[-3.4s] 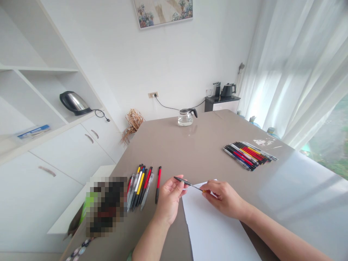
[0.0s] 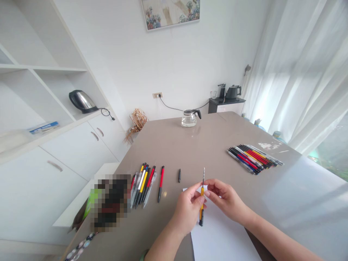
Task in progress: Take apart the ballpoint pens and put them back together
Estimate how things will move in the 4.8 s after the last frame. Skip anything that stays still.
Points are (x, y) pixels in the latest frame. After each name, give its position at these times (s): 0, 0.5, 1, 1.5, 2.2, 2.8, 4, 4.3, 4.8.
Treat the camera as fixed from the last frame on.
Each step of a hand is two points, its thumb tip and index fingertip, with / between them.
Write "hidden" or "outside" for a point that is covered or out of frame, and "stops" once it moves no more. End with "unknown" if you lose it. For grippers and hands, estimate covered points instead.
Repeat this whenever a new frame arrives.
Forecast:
yellow pen barrel: (202, 203) (206, 214) (204, 217) (196, 207) (186, 203) (190, 207) (197, 213) (197, 212) (197, 202)
small pen spring: (204, 174) (210, 180) (212, 179) hidden hidden (188, 175) stops
thin ink refill: (203, 181) (209, 188) (210, 189) (195, 180) (182, 177) (188, 179) (196, 174) stops
black pen clicker cap: (201, 220) (204, 232) (200, 235) (197, 226) (189, 222) (191, 226) (195, 235) (195, 234) (194, 224)
left hand: (205, 195)/(204, 183) (209, 201)/(212, 197) (208, 200)/(212, 199) (196, 190)/(200, 188) (183, 185)/(188, 184) (188, 188)/(193, 188) (199, 195)/(202, 195) (199, 194)/(202, 194) (198, 196)/(197, 185)
right hand: (208, 192)/(203, 187) (213, 184)/(212, 188) (213, 182)/(214, 188) (208, 176)/(209, 183) (191, 176)/(192, 179) (195, 178)/(194, 183) (198, 171)/(199, 174) (197, 170)/(197, 172) (198, 171)/(200, 177)

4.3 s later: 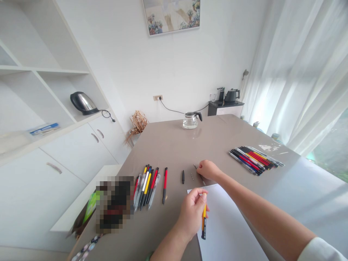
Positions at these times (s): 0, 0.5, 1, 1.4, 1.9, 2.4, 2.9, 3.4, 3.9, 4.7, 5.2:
yellow pen barrel: (204, 212) (204, 202) (206, 188) (206, 188) (207, 197) (205, 196) (204, 197) (205, 198) (222, 177) (211, 195) (211, 189)
small white pen cam: hidden hidden hidden hidden (209, 181) (209, 178) (209, 176) stops
black pen clicker cap: (204, 233) (203, 224) (199, 203) (197, 190) (204, 213) (203, 214) (202, 214) (203, 214) (216, 173) hidden hidden
left hand: (206, 194)/(209, 194) (205, 196)/(203, 186) (194, 186)/(200, 183) (191, 185)/(203, 185) (209, 195)/(212, 194) (207, 195)/(209, 195) (206, 195)/(208, 195) (208, 195)/(211, 196) (194, 184)/(207, 190) (208, 195)/(214, 202) (206, 193)/(205, 192)
right hand: (201, 171)/(201, 173) (203, 171)/(205, 178) (215, 179)/(213, 182) (213, 185)/(214, 187) (217, 181)/(211, 182) (213, 173)/(214, 178) (204, 173)/(208, 174) (213, 175)/(212, 182) (224, 175)/(224, 177) (218, 184)/(215, 187) (220, 179)/(218, 182)

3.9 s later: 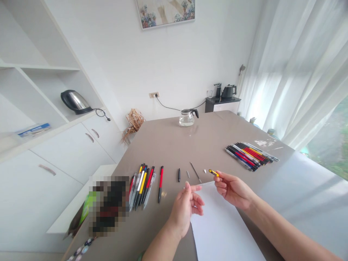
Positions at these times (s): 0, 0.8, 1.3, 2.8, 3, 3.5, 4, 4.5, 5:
yellow pen barrel: (216, 175) (205, 193) (205, 187) (187, 184) (187, 184) (186, 184) (186, 183) (186, 187) (186, 188)
black pen clicker cap: (211, 171) hidden hidden (200, 194) stops
left hand: (188, 183)/(202, 188) (202, 193)/(208, 200) (200, 191)/(200, 190) (195, 189)/(200, 196) (195, 189)/(200, 197) (195, 189)/(199, 190) (194, 188)/(199, 188) (193, 187)/(197, 189) (193, 186)/(197, 198)
right hand: (219, 173)/(219, 174) (212, 182)/(209, 185) (215, 177)/(212, 179) (198, 198)/(197, 204) (198, 198)/(198, 205) (200, 197)/(198, 203) (199, 198)/(202, 205) (200, 198)/(197, 204) (196, 197)/(198, 212)

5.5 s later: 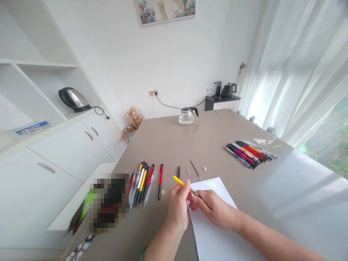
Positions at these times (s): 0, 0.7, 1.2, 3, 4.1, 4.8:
yellow pen barrel: (185, 186) (181, 182) (195, 192) hidden (204, 199) (229, 167)
black pen clicker cap: (197, 195) (204, 186) (212, 173) hidden (212, 165) (212, 165)
white paper sheet: (221, 228) (226, 226) (223, 216) stops
left hand: (189, 182)/(190, 195) (184, 178)/(188, 188) (202, 191)/(205, 199) unknown
right hand: (196, 198)/(194, 209) (203, 188)/(208, 203) (211, 176)/(207, 176) (154, 157)/(156, 158) (221, 164)/(222, 170) (230, 164)/(229, 167)

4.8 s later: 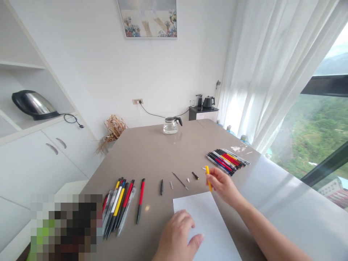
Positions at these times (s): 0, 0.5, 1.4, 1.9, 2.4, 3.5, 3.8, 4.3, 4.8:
yellow pen barrel: (209, 178) (215, 169) (210, 169) (210, 171) (210, 168) stops
left hand: (199, 237)/(197, 231) (201, 251)/(199, 228) (204, 259)/(195, 239) (204, 259)/(195, 239) (202, 252)/(197, 232) (198, 242)/(200, 225) stops
right hand: (209, 175)/(208, 178) (217, 170)/(215, 169) (207, 176)/(208, 176) (214, 173)/(215, 173) (210, 170)/(212, 169) (196, 208)/(199, 210) stops

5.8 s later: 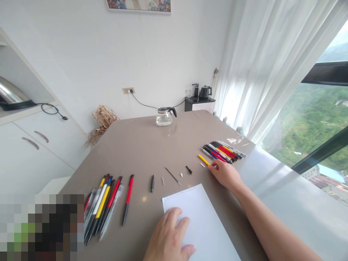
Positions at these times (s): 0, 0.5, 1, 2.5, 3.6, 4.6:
yellow pen barrel: (205, 161) (200, 161) (186, 230) (179, 217) (181, 218) (183, 216)
white pen plunger: (202, 165) (202, 165) (202, 165) (202, 165) (193, 213) hidden
left hand: (188, 248)/(190, 228) (189, 244)/(191, 224) (178, 234)/(184, 220) (176, 230)/(183, 221) (174, 225)/(180, 214) (176, 221)/(181, 212)
right hand: (212, 166)/(213, 168) (207, 169)/(206, 172) (179, 223)/(178, 226) (213, 165)/(211, 163) (194, 224)/(192, 225) (190, 224)/(180, 218)

